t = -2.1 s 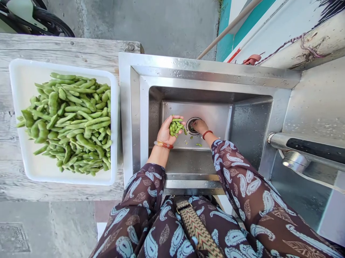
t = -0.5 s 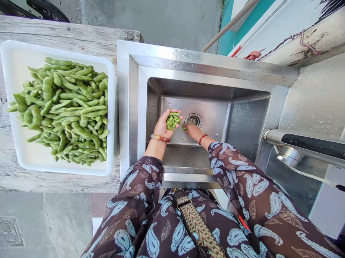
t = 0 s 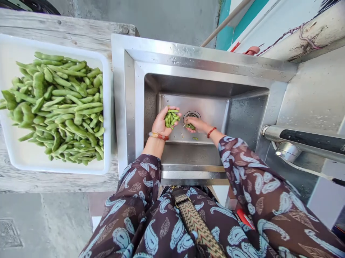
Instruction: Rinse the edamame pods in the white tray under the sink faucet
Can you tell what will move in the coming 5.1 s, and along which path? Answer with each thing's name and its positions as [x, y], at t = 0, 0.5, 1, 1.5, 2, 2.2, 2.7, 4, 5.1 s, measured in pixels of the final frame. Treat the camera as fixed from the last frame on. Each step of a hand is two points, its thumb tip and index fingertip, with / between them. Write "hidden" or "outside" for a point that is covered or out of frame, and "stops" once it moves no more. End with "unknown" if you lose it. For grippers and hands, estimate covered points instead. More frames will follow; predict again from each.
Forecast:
handful of edamame pods: [171, 118] [172, 119] [173, 125] [162, 152] [202, 200] [198, 207] [200, 202] [264, 166] [276, 153]
few stray edamame pods: [190, 127] [197, 136] [196, 136] [225, 170] hidden hidden hidden [316, 177] hidden
metal faucet lever handle: [286, 152] [286, 152] [286, 152] [286, 152] [286, 152] [286, 152] [286, 152] [286, 152] [301, 158]
left hand: [168, 104]/[174, 110] [169, 105]/[175, 110] [168, 111]/[174, 114] [159, 132]/[171, 136] [202, 177]/[215, 189] [201, 184]/[215, 197] [212, 179]/[222, 192] [285, 137]/[291, 150] [297, 123]/[309, 138]
right hand: [186, 125]/[183, 127] [195, 138]/[195, 139] [195, 137]/[193, 136] [227, 151]/[221, 151] [280, 164]/[269, 152] [271, 156]/[260, 149] [277, 158]/[265, 154] [304, 167]/[284, 156] [269, 154]/[260, 153]

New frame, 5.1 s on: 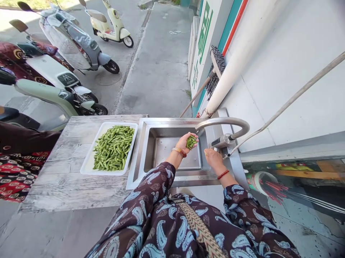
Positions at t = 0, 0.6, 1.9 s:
handful of edamame pods: [191, 143] [193, 142] [186, 134]
left hand: [191, 132]/[194, 135] [194, 131]/[196, 135] [187, 128]/[189, 124]
right hand: [207, 153]/[206, 155] [207, 154]/[206, 155] [189, 131]/[184, 126]

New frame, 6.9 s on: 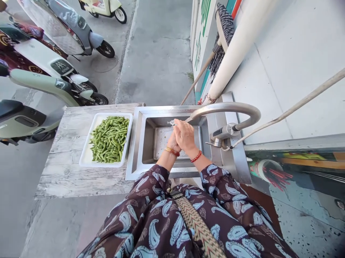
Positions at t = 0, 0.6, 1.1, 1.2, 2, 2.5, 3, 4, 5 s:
white tray of edamame pods: [108, 140] [108, 140] [108, 140] [108, 140] [108, 140] [108, 140] [108, 140] [108, 140] [110, 147]
handful of edamame pods: [183, 134] [181, 135] [175, 139] [175, 141] [171, 141] [169, 141] [164, 142] hidden hidden
left hand: [181, 125]/[185, 124] [183, 129]/[183, 128] [176, 133]/[177, 131] [175, 134]/[176, 132] [173, 134]/[173, 132] [169, 134]/[170, 132] [165, 136]/[168, 134] [111, 157]/[102, 147] [88, 172]/[84, 172]
right hand: [175, 127]/[174, 121] [202, 131]/[200, 127] [197, 142]/[200, 132] [200, 141]/[203, 131] [200, 141]/[198, 136] [205, 140]/[204, 136] [187, 147]/[187, 144] [103, 147]/[99, 138] [114, 121]/[114, 118]

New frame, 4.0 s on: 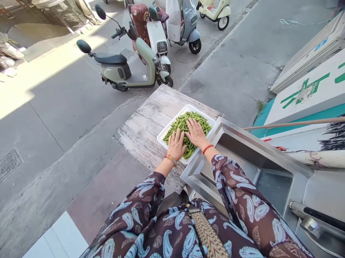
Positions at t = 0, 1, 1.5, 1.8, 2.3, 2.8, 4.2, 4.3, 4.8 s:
white tray of edamame pods: [187, 134] [186, 133] [186, 135] [208, 165] [229, 181] [227, 184] [221, 178] [223, 181] [256, 192]
left hand: [186, 145]/[185, 132] [163, 144]/[158, 141] [162, 140]/[160, 139] [185, 154]/[181, 154] [201, 159]/[199, 161] [200, 161]/[198, 163] [207, 164]/[203, 159] [209, 168]/[204, 161] [229, 184]/[226, 173]
right hand: [186, 132]/[186, 122] [203, 114]/[201, 111] [215, 120]/[212, 117] [246, 170]/[242, 164] [272, 189]/[272, 178] [235, 184]/[231, 167] [258, 185]/[255, 176] [261, 188]/[257, 180] [320, 211]/[310, 197]

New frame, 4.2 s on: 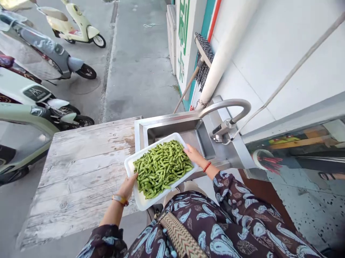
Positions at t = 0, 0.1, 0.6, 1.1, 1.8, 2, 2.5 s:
white tray of edamame pods: [162, 170] [164, 171] [181, 158] [176, 155] [178, 152] [178, 153] [182, 154]
left hand: [141, 173]/[140, 171] [143, 175]/[142, 172] [162, 171]/[159, 164] [162, 166]/[158, 159] [162, 164]/[159, 156] stops
right hand: [184, 150]/[181, 146] [186, 151]/[183, 147] [207, 137]/[202, 133] [207, 143]/[203, 139] [211, 141]/[205, 140] [215, 141]/[206, 140] [222, 140]/[214, 137]

